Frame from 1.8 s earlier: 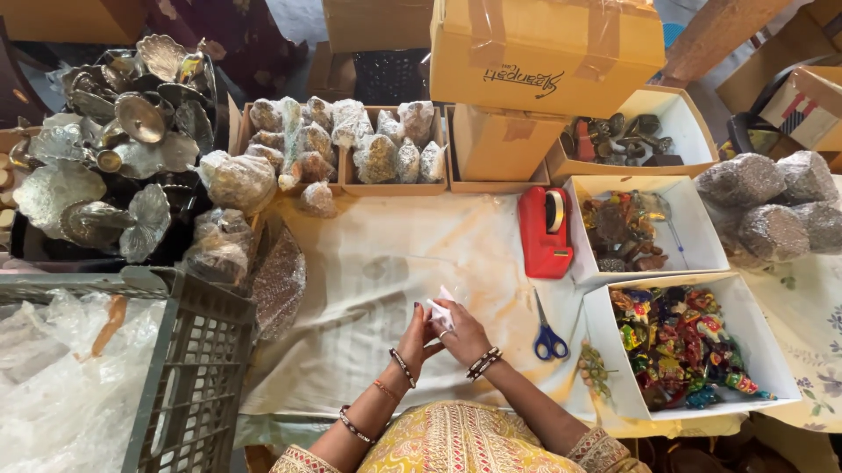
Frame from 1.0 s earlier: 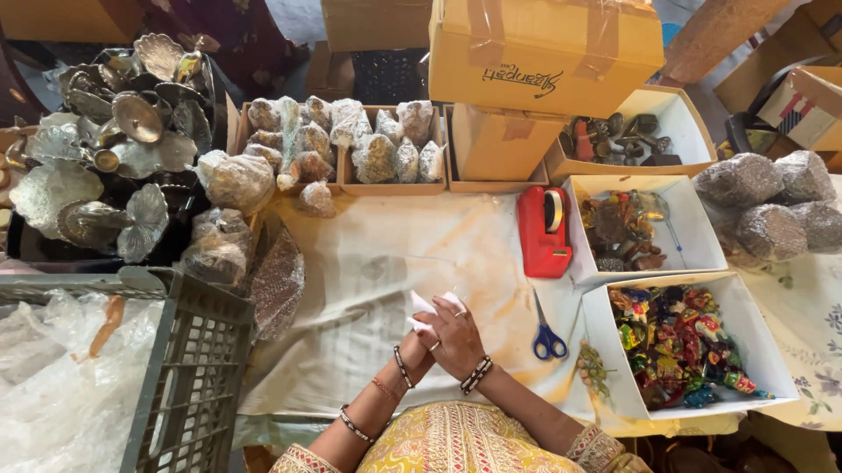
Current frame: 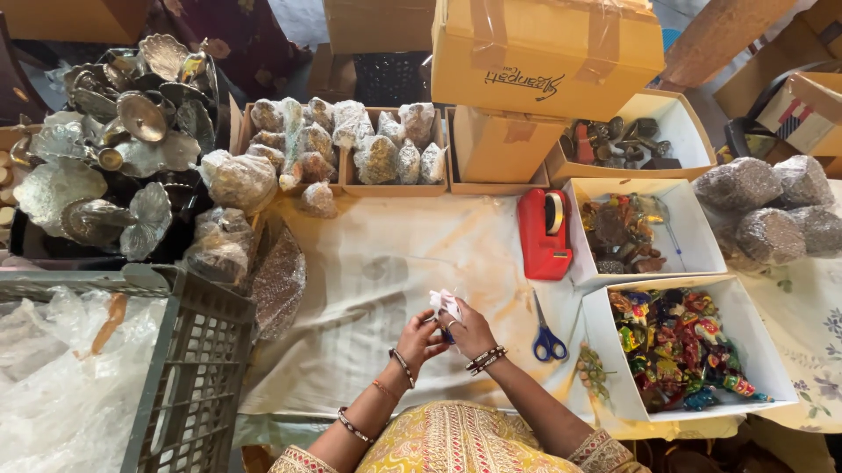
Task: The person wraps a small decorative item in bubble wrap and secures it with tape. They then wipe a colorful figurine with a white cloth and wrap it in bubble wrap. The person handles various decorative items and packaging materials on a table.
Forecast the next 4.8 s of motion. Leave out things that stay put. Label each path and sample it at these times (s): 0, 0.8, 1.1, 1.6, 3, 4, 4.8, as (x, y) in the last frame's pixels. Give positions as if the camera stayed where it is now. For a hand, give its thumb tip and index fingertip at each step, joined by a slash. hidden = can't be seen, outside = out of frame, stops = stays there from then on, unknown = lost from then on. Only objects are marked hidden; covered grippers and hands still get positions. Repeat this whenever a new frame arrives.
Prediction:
blue painted elephant figurine: (445, 335) (443, 331) (444, 348) (425, 297) stops
white wiping cloth: (446, 307) (448, 305) (430, 320) (483, 327) (537, 296) (552, 317) (552, 317)
left hand: (433, 319)/(435, 312) (437, 326)/(434, 318) (452, 343)/(451, 338) (426, 294)/(417, 286) (402, 355)/(398, 324) (413, 355)/(402, 331) (170, 460)/(131, 427)
right hand: (442, 315)/(444, 301) (452, 306)/(459, 309) (441, 321)/(439, 316) (489, 304)/(478, 312) (538, 313)/(551, 283) (520, 326)/(524, 297) (407, 293)/(405, 278)

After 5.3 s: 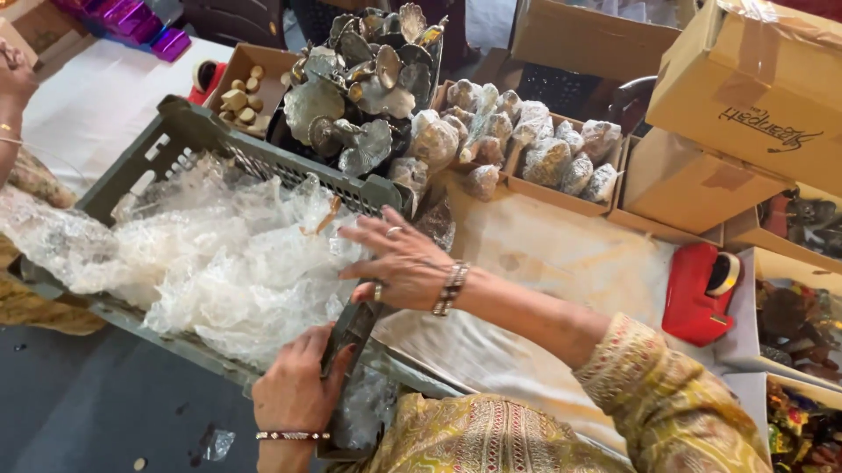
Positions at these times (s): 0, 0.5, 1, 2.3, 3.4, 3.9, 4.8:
clear bubble wrap sheet: hidden (314, 229) (416, 256) (441, 331) (466, 327) (534, 288) (565, 386)
left hand: (348, 348)/(330, 329) (351, 351)/(328, 327) (339, 354)/(319, 306) (506, 345)/(527, 320) (345, 257)/(367, 249) (302, 284)/(289, 266) (535, 344)/(551, 337)
right hand: (353, 301)/(344, 270) (334, 270)/(338, 249) (561, 283)/(514, 288) (509, 360)/(495, 358) (552, 347)/(539, 340) (610, 318)/(601, 315) (620, 385)/(613, 366)

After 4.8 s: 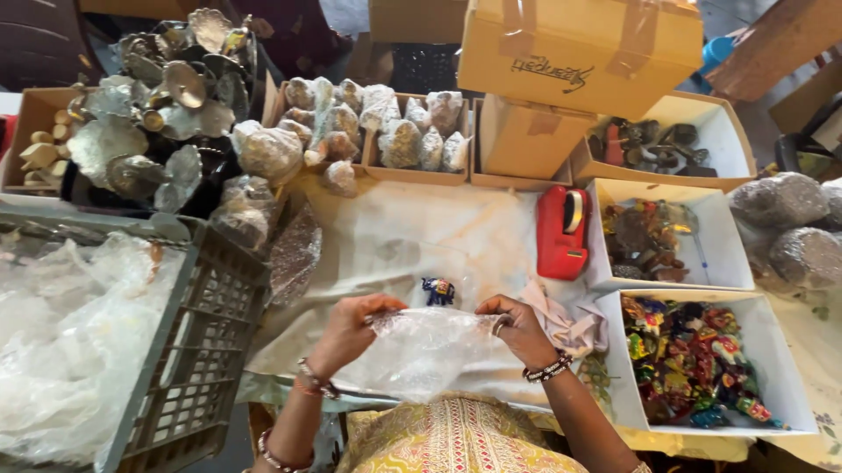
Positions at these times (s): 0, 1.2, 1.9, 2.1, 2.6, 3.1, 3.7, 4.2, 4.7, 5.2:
blue painted elephant figurine: (438, 290) (438, 290) (438, 290) (438, 290) (438, 290) (425, 280) (515, 283) (513, 291) stops
clear bubble wrap sheet: (434, 348) (440, 290) (415, 316) (424, 310) (401, 329) (379, 324) (385, 315) (382, 327) (409, 310) (411, 309)
left hand: (392, 319)/(404, 308) (425, 299)/(439, 299) (453, 338)/(451, 332) (409, 301)/(399, 279) (364, 279)/(371, 285) (348, 307)/(350, 311) (353, 303)/(354, 305) (410, 298)/(405, 294) (381, 260)/(372, 237) (425, 349)/(425, 296)
right hand: (490, 328)/(480, 313) (535, 291)/(529, 297) (461, 325)/(452, 324) (460, 314)/(452, 314) (468, 300)/(463, 298) (426, 303)/(416, 283) (505, 300)/(507, 281) (404, 312)/(419, 270) (444, 293)/(438, 288) (439, 277)/(443, 267)

